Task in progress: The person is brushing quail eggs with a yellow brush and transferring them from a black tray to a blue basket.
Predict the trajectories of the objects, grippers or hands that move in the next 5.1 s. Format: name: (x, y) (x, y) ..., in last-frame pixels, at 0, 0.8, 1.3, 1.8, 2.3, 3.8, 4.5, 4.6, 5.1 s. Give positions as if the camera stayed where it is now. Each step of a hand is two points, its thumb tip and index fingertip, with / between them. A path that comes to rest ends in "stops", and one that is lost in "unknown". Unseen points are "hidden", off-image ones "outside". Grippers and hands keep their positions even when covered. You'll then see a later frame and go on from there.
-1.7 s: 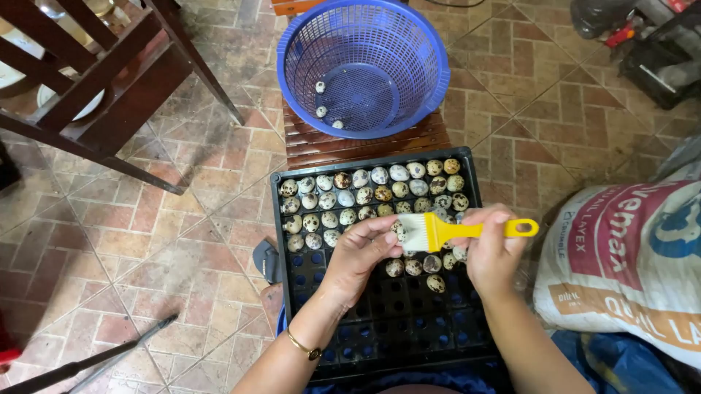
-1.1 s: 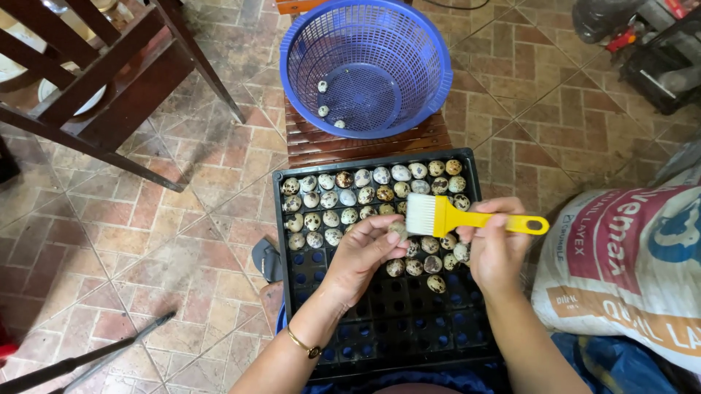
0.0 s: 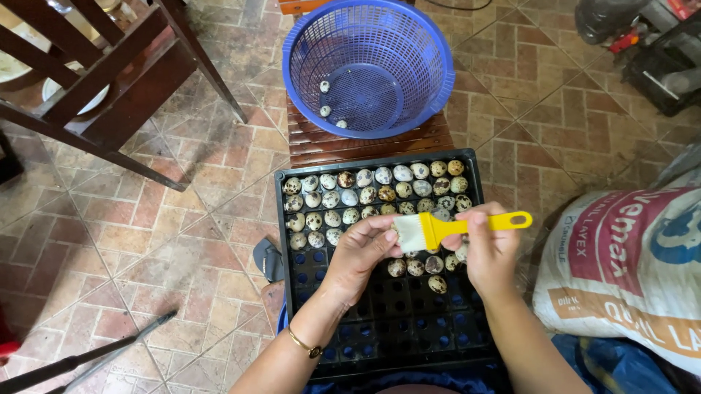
yellow brush with white bristles: (457, 228) (461, 226) (459, 227) (456, 228) (457, 228) (471, 227) (459, 226) (468, 224) (468, 228)
right hand: (481, 212)/(460, 220) (499, 213)/(470, 218) (496, 213)/(467, 221) (492, 214)/(463, 219) (491, 215)/(465, 219) (513, 214)/(482, 218) (493, 212)/(467, 218) (505, 213)/(476, 217) (511, 217)/(482, 219)

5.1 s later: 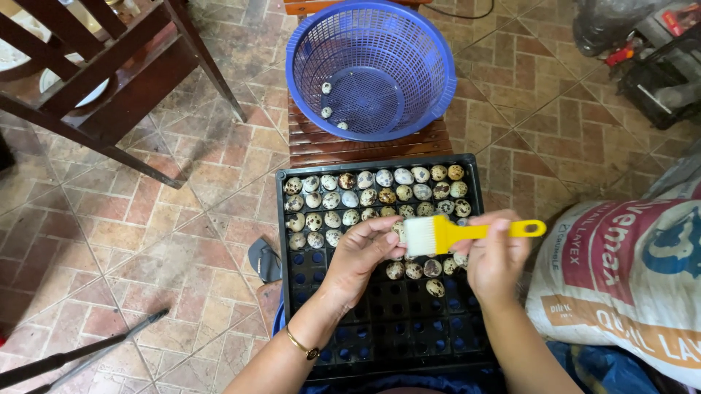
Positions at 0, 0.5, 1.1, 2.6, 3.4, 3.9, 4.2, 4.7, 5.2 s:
yellow brush with white bristles: (469, 232) (472, 230) (461, 230) (475, 228) (473, 230) (477, 222) (472, 220) (453, 227) (462, 224)
speckled quail egg: (400, 232) (401, 233) (397, 231) (404, 231) (405, 228) (407, 219) (404, 221) (392, 227) (399, 227)
left hand: (395, 236)/(399, 218) (395, 235)/(398, 217) (395, 235)/(398, 216) (398, 236)/(402, 219) (398, 229)/(404, 214) (397, 220)/(401, 203) (394, 220)/(398, 206) (390, 222)/(394, 207) (393, 226)/(397, 211)
right hand: (511, 222)/(483, 224) (515, 222)/(481, 222) (494, 219)/(466, 225) (518, 215)/(486, 220) (519, 221)/(484, 222) (516, 214)/(485, 214) (509, 212)/(479, 214) (484, 217)/(459, 221) (497, 214)/(469, 218)

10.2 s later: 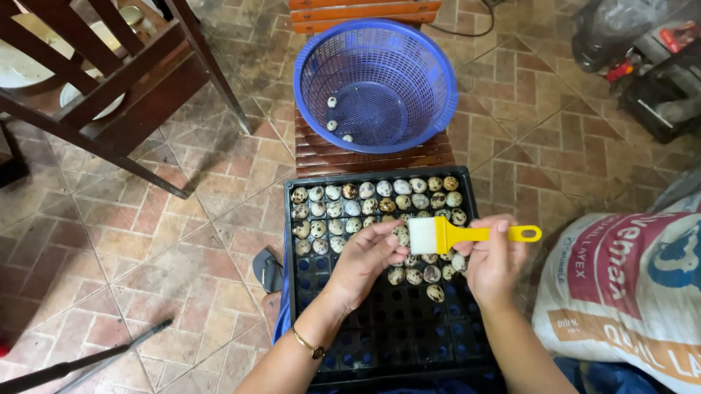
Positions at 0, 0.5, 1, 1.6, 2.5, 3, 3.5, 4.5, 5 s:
yellow brush with white bristles: (469, 234) (453, 236) (453, 239) (466, 234) (465, 236) (460, 236) (465, 234) (469, 231) (452, 234)
right hand: (508, 222)/(480, 228) (487, 225)/(462, 229) (491, 230)/(465, 232) (505, 225)/(476, 227) (506, 227)/(475, 228) (502, 227)/(471, 228) (504, 225)/(474, 227) (507, 224)/(478, 224) (482, 222)/(457, 226)

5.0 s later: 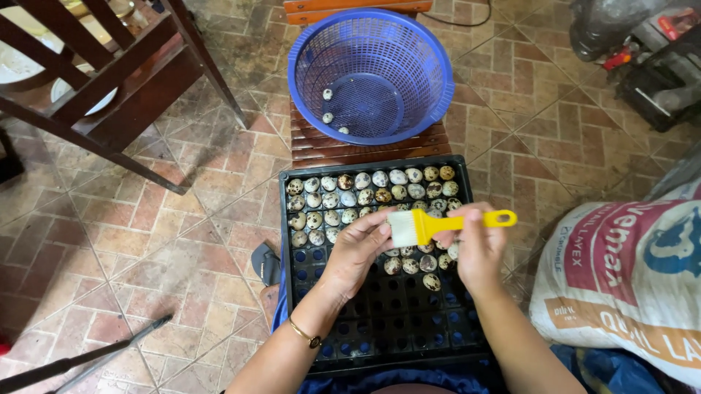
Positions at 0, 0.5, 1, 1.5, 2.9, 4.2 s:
yellow brush with white bristles: (448, 223) (456, 222) (464, 224) (448, 222) (463, 222) (475, 208)
right hand: (479, 211)/(454, 215) (494, 212)/(467, 214) (506, 213)/(475, 217) (479, 207)/(453, 216) (503, 211)/(475, 213) (512, 202)/(484, 198)

